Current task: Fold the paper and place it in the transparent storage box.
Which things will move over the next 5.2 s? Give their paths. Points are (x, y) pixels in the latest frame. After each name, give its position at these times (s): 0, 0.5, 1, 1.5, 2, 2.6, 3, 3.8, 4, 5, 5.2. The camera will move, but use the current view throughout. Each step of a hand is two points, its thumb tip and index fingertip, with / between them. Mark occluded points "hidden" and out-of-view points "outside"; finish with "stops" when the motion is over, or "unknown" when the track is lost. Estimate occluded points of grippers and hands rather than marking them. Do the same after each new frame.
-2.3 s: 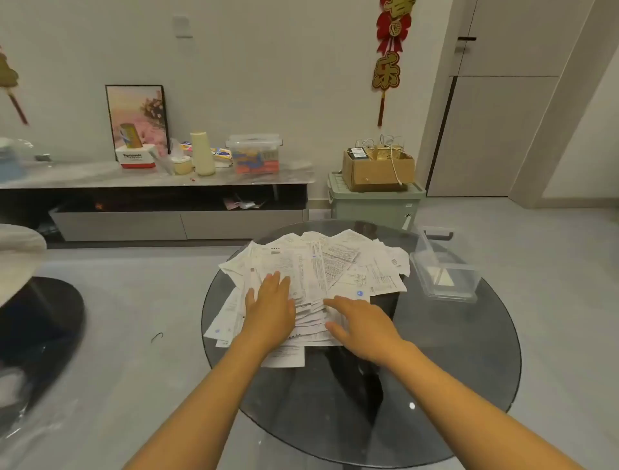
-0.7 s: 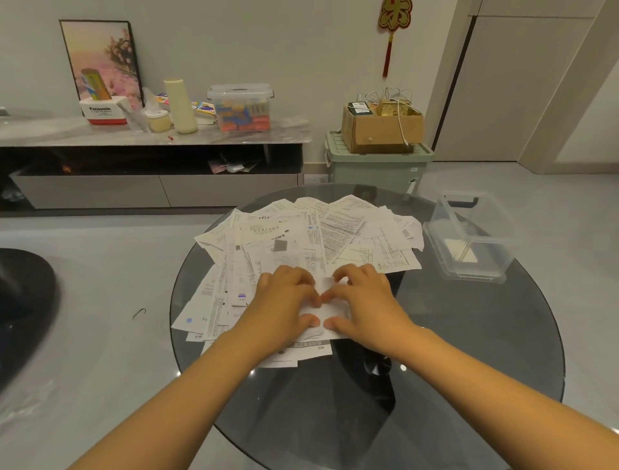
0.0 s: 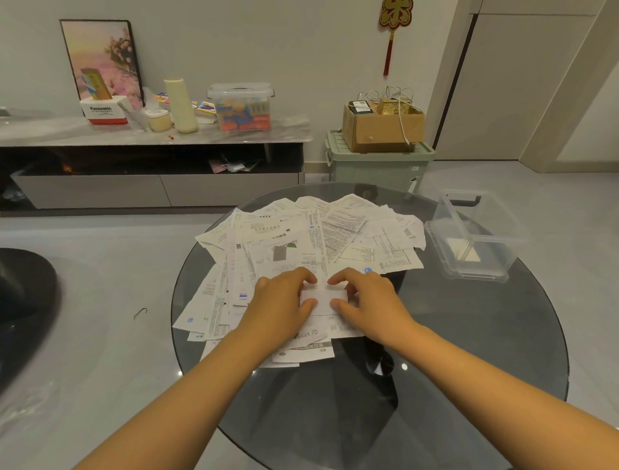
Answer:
white printed paper slip: (323, 295) (327, 308) (406, 287) (439, 303) (443, 304) stops
white leaflet with green leaf logo: hidden hidden (291, 294) (291, 294) (291, 294) (294, 274) (308, 307) (322, 319) (324, 316) (325, 315) (320, 304)
left hand: (318, 292)/(318, 275) (324, 307)/(322, 293) (397, 284)/(381, 260) (432, 299)/(425, 285) (427, 303)/(422, 285) (356, 278)/(355, 258) (321, 326)/(319, 282) (326, 345)/(335, 292) (326, 335)/(342, 292) (321, 304)/(323, 301) (312, 292)/(319, 272)
right hand: (328, 296)/(325, 278) (330, 303)/(333, 292) (410, 284)/(406, 270) (444, 296)/(434, 282) (466, 304)/(437, 276) (379, 284)/(368, 264) (332, 311)/(323, 289) (332, 310)/(335, 317) (334, 303)/(338, 313) (328, 296)/(328, 301) (324, 288)/(321, 282)

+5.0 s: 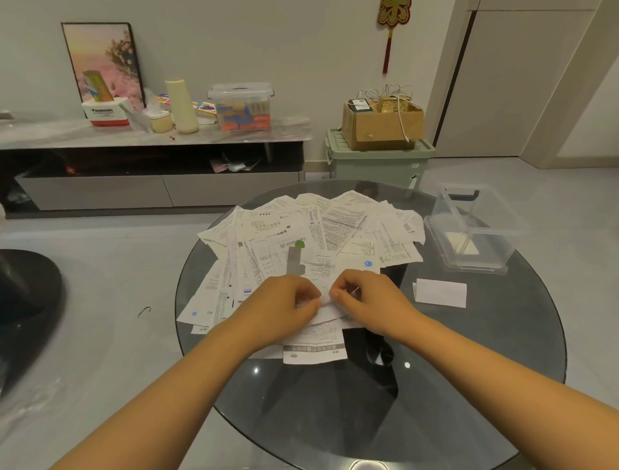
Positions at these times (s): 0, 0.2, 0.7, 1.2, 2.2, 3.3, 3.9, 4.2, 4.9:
white leaflet with green leaf logo: (326, 308) (321, 297) (319, 309) (326, 305) (318, 302) (448, 286) (446, 287) (446, 288) (449, 292)
left hand: (322, 297)/(324, 294) (313, 286)/(320, 266) (316, 294)/(318, 287) (322, 300)/(317, 308) (313, 307)/(309, 287) (406, 282)/(419, 281) (421, 299)/(435, 286) (423, 297)/(434, 286) (424, 304)/(438, 292)
right hand: (329, 289)/(329, 294) (325, 282)/(322, 275) (323, 296)/(314, 293) (325, 301)/(321, 299) (320, 300)/(318, 281) (445, 282)/(444, 270) (457, 287)/(449, 277) (448, 284)/(442, 274) (459, 297)/(436, 274)

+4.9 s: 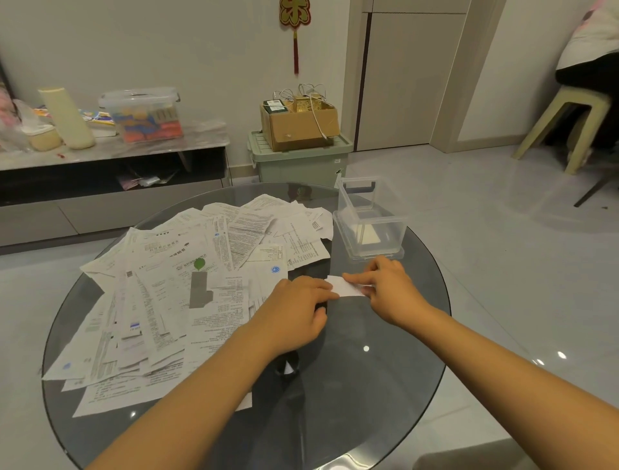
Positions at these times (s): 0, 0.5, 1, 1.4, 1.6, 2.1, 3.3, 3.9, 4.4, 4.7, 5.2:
white leaflet with gray band: (218, 325) (218, 325) (218, 355) (205, 371) (205, 372) (200, 366) (212, 330) (214, 348) (225, 333) (228, 342) (245, 343)
left hand: (327, 302)/(342, 286) (304, 285)/(317, 271) (241, 362)/(251, 319) (233, 386)/(245, 329) (235, 383)/(244, 331) (222, 405)/(237, 355) (211, 325)/(182, 262) (235, 366)/(229, 339) (226, 335)/(229, 307) (239, 347)/(233, 330) (243, 329)/(249, 326)
right hand: (364, 286)/(343, 268) (325, 277)/(305, 257) (246, 333)/(235, 316) (237, 385)/(229, 333) (231, 388)/(232, 350) (229, 368)/(230, 366) (229, 330)/(238, 287) (233, 347)/(233, 337) (239, 330)/(232, 299) (234, 339)/(231, 322) (250, 323)/(256, 320)

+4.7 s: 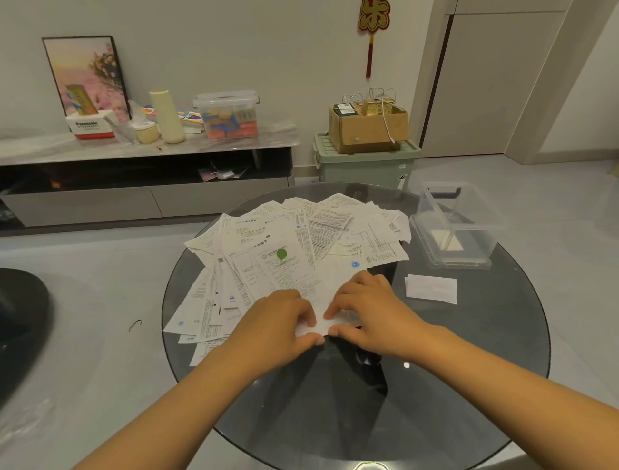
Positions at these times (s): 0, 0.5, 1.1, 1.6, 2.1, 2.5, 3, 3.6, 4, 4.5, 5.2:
white leaflet with gray band: (321, 325) (338, 328) (343, 321) (384, 290) (432, 294) (448, 281) (445, 284) (446, 284) (440, 299) stops
white leaflet with green leaf logo: (283, 274) (283, 274) (283, 274) (283, 274) (283, 274) (283, 274) (283, 274) (283, 274) (283, 274) (288, 275) (329, 312)
left hand: (326, 332)/(319, 315) (331, 316)/(334, 314) (337, 318)/(336, 319) (381, 273)/(376, 269) (414, 284)/(424, 285) (426, 284)/(433, 270) (417, 293)/(436, 277) (426, 295)/(440, 278) (402, 278)/(413, 270) (321, 298)/(311, 267) (334, 348)/(342, 311)
right hand: (322, 324)/(316, 308) (340, 310)/(342, 309) (342, 315)/(346, 313) (384, 293)/(390, 289) (425, 293)/(436, 293) (443, 281)/(450, 284) (451, 287)/(442, 278) (447, 291)/(435, 277) (422, 284)/(409, 277) (351, 287)/(340, 275) (334, 342)/(331, 328)

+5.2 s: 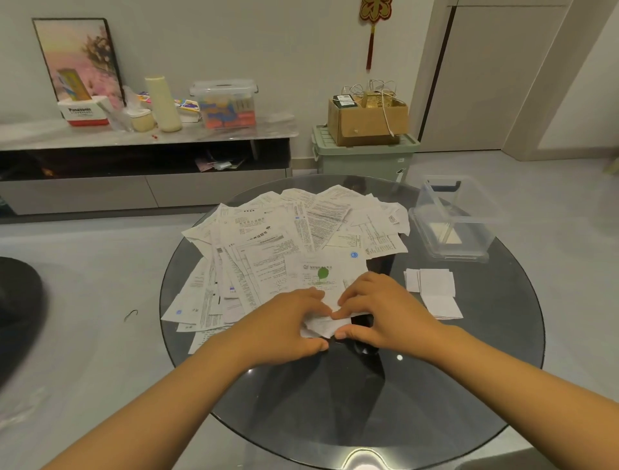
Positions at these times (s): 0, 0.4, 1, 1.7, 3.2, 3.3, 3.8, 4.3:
white leaflet with gray band: (438, 294) (438, 294) (438, 294) (438, 294) (438, 294) (453, 294) (446, 279) (433, 287)
white leaflet with green leaf logo: (327, 302) (329, 304) (325, 294) (326, 302) (433, 261) (437, 262) (454, 257) (421, 278)
left hand: (333, 338)/(341, 301) (327, 297)/(323, 301) (317, 299)/(320, 258) (320, 297)/(324, 279) (432, 295)/(425, 280) (451, 310)/(447, 279) (448, 281)/(437, 287) (428, 279)/(416, 237)
right hand: (333, 331)/(329, 318) (340, 288)/(356, 312) (336, 305)/(334, 269) (337, 295)/(334, 282) (454, 266)/(447, 267) (461, 263)/(454, 265) (477, 262)/(465, 253) (446, 278)/(436, 274)

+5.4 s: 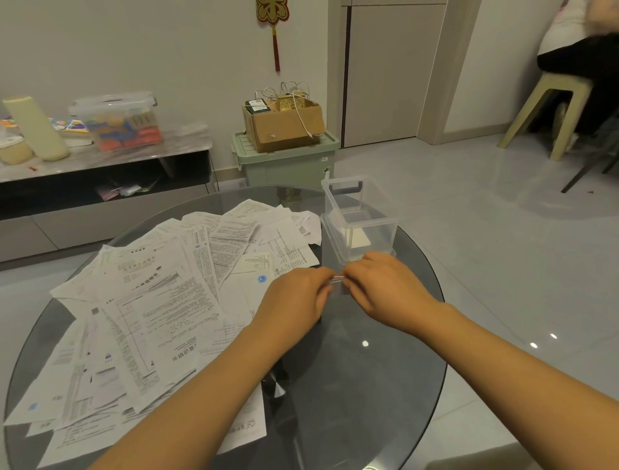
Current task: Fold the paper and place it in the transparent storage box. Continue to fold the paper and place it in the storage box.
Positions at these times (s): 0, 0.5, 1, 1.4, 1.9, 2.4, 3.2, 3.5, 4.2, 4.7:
white leaflet with green leaf logo: (338, 280) (335, 289) (328, 272) (330, 283) (330, 273) (330, 225) (357, 197) (353, 208) (345, 231) (349, 228)
left hand: (334, 276)/(337, 269) (331, 274)/(340, 246) (323, 265)/(330, 242) (333, 270)/(333, 264) (330, 270)/(330, 267) (325, 222)/(320, 210) (347, 199)/(349, 193) (335, 200)/(327, 213) (340, 200)/(344, 217) (335, 189)/(345, 203)
right hand: (343, 279)/(348, 284) (336, 278)/(334, 270) (340, 268)/(335, 266) (337, 283)/(336, 281) (332, 280)/(336, 284) (341, 231)/(339, 229) (380, 193)/(373, 194) (355, 199)/(352, 199) (364, 199)/(363, 192) (363, 196)/(354, 193)

